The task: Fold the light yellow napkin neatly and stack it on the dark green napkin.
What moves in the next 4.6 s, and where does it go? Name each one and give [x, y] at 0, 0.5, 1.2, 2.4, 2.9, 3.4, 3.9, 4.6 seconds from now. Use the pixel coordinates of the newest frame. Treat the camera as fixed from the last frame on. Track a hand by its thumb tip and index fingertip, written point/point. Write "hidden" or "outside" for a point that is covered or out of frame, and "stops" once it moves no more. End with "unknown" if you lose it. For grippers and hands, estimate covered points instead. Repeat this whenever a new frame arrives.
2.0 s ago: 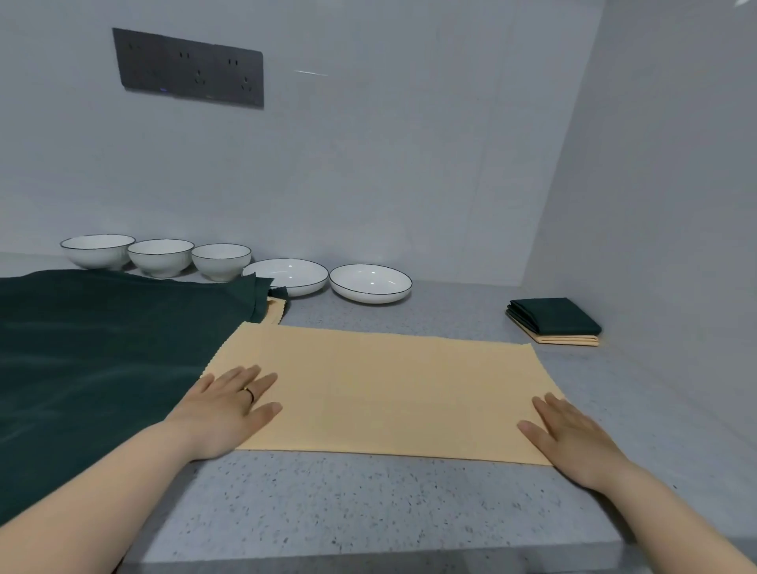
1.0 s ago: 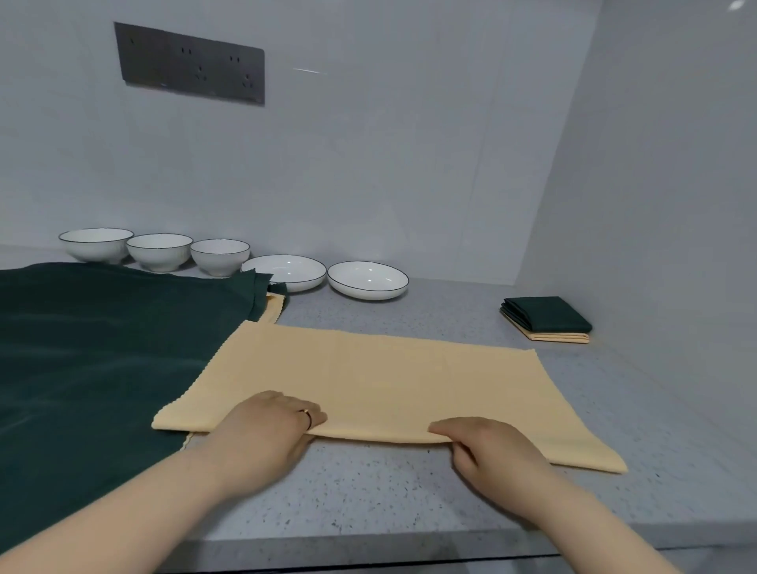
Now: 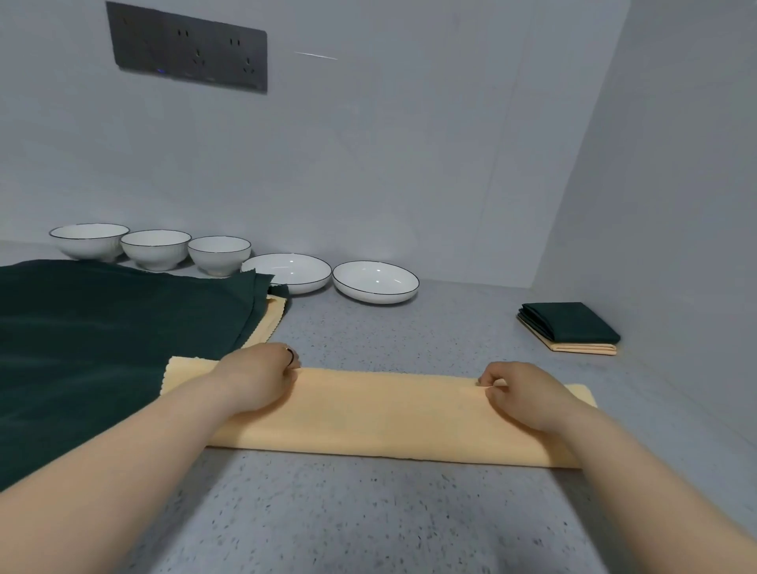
light yellow napkin: [384, 414] [375, 407] [375, 407] [374, 405] [369, 405] [352, 432] [345, 449] [375, 467]
left hand: [293, 360]/[301, 357] [289, 355]/[299, 356] [352, 381]/[349, 354] [274, 364]/[274, 340] [275, 366]/[279, 348] [249, 497]/[320, 419] [303, 499]/[313, 445] [306, 432]/[355, 412]
right hand: [487, 383]/[477, 389] [475, 367]/[461, 373] [468, 368]/[453, 370] [504, 391]/[517, 368] [424, 479]/[422, 472] [446, 397]/[428, 381] outside/[291, 546] [460, 547]/outside

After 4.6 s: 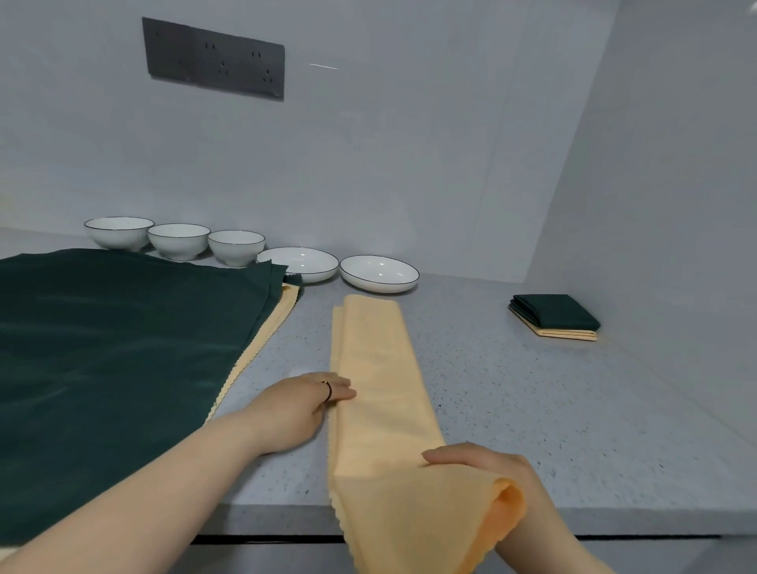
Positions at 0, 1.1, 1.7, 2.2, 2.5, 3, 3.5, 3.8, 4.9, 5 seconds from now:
light yellow napkin: [382, 414] [364, 349] [368, 347] [367, 347] [369, 349] [366, 355] [368, 361] stops
left hand: [323, 390]/[364, 376] [337, 370]/[305, 384] [358, 345]/[354, 316] [360, 356]/[355, 332] [359, 359]/[356, 333] [328, 314]/[328, 312] [328, 320]/[320, 308] [325, 322]/[319, 308] [360, 349]/[348, 323] [360, 350]/[347, 322]
right hand: [451, 473]/[424, 472] [380, 324]/[377, 321] [378, 306]/[369, 317] [383, 358]/[390, 367] [389, 355]/[394, 356] [401, 337]/[390, 338] [392, 331]/[386, 329] [389, 330]/[383, 329] [362, 322]/[361, 308] [358, 315]/[360, 302]

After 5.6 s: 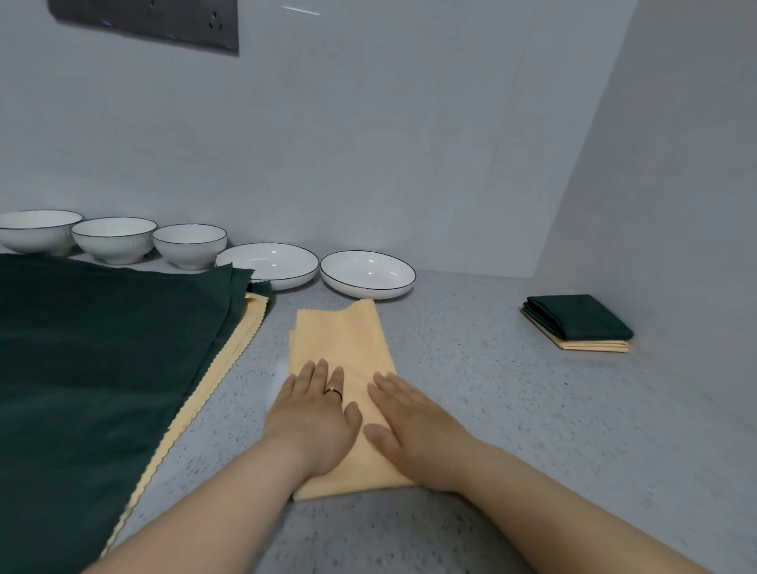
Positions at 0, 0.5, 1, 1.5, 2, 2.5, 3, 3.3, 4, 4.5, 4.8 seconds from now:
light yellow napkin: [349, 396] [374, 499] [396, 512] [395, 449] [383, 419] [379, 409] [382, 408] [376, 411] [385, 430] [386, 485] [405, 479]
left hand: [353, 391]/[337, 353] [375, 493]/[371, 418] outside/[366, 516] [339, 475]/[354, 490] [336, 417]/[328, 429] [374, 379]/[363, 326] [382, 392]/[370, 354] [382, 392]/[372, 354] [384, 407]/[360, 364] [378, 443]/[356, 418] [396, 430]/[383, 421]
right hand: [357, 421]/[365, 374] outside/[382, 483] [468, 550]/[432, 532] [443, 474]/[457, 489] [418, 390]/[445, 416] [404, 384]/[417, 397] [409, 383]/[429, 350] [383, 386]/[370, 347] [391, 417]/[404, 375] [395, 467]/[396, 403] [419, 429]/[455, 360]

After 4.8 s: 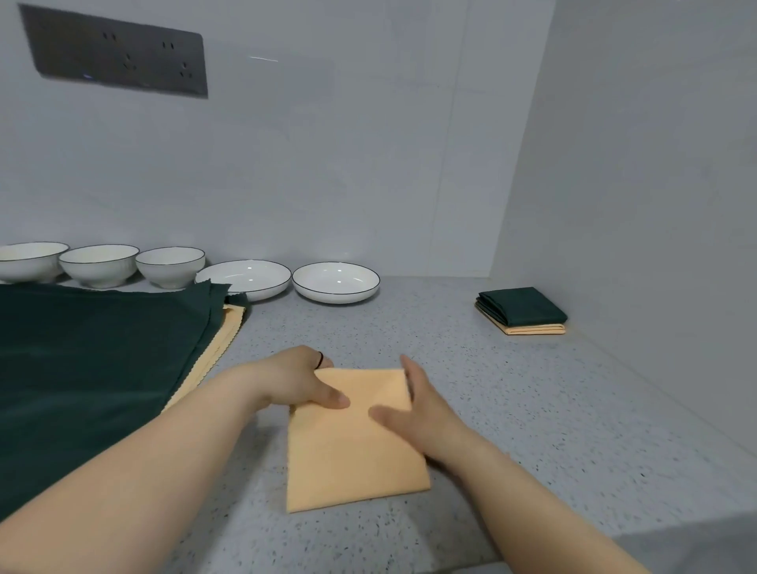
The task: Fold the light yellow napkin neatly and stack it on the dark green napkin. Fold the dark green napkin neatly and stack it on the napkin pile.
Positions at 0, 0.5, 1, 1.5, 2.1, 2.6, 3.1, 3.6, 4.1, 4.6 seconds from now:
light yellow napkin: [355, 437] [430, 375] [489, 316] [520, 282] [516, 298] [514, 297] [524, 295] stops
dark green napkin: [71, 367] [71, 367] [71, 367] [71, 367] [71, 367] [71, 367] [71, 367] [71, 367] outside outside
left hand: [349, 402]/[338, 395] [383, 331]/[388, 332] [477, 329]/[479, 326] [505, 283]/[478, 260] [502, 291]/[487, 281] [501, 289]/[490, 282] [424, 312]/[433, 317] [144, 433]/[168, 409] [127, 431]/[131, 393] [125, 434]/[135, 400]
right hand: [367, 399]/[400, 344] [450, 350]/[444, 345] [513, 315]/[516, 303] [545, 285]/[552, 282] [543, 291]/[561, 276] [516, 294]/[517, 299] [487, 322]/[486, 330] [360, 362]/[354, 359] [146, 451]/[140, 432] [28, 557]/[25, 546]

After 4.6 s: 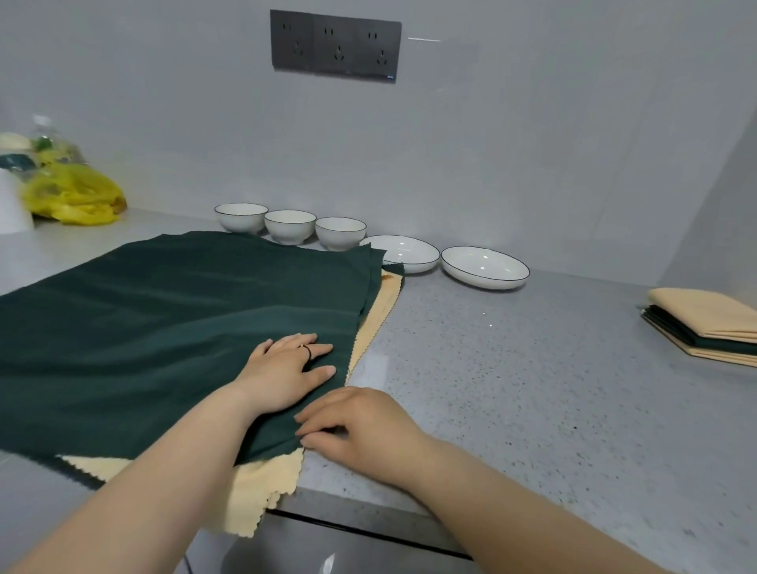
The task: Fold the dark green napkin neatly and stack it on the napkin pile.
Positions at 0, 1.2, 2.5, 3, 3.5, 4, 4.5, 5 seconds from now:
dark green napkin: [201, 325] [372, 375] [461, 385] [474, 392] [464, 383] [470, 412] [469, 384] [451, 387]
left hand: [333, 360]/[334, 336] [384, 403]/[385, 401] [459, 428]/[458, 425] [420, 411]/[438, 409] [335, 402]/[337, 398] [348, 388]/[334, 400] [378, 303]/[371, 311] [362, 308]/[356, 316]
right hand: [297, 427]/[288, 419] [704, 382]/[692, 412] [598, 383]/[600, 359] [570, 447]/[600, 464] [598, 430]/[628, 453] [642, 439]/[689, 454] [607, 342]/[608, 349] [575, 334]/[575, 340]

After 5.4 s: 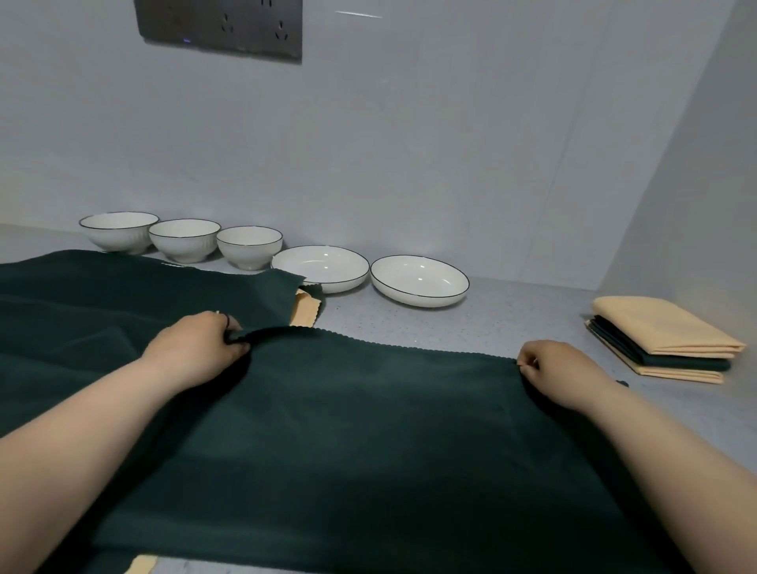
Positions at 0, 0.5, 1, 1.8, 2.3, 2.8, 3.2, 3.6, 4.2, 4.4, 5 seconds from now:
dark green napkin: [378, 444] [395, 441] [394, 437] [412, 432] [408, 437] [411, 436] [412, 439] [410, 435] [412, 428] [410, 427] [391, 425]
left hand: [249, 340]/[246, 332] [387, 425]/[383, 376] [389, 418]/[387, 373] [392, 438]/[393, 393] [393, 481]/[390, 418] [396, 479]/[392, 415] [396, 481]/[393, 416] [408, 470]/[400, 417] [622, 515]/[603, 455] [604, 498]/[583, 441] [477, 450]/[462, 404]
right hand: [522, 358]/[520, 369] [516, 351]/[510, 358] [522, 350]/[508, 351] [388, 445]/[378, 404] [606, 461]/[634, 443] [676, 466]/[689, 440] [672, 463]/[687, 486] [648, 449]/[665, 468] [660, 449]/[659, 453] [648, 439]/[689, 453] [636, 419]/[640, 399]

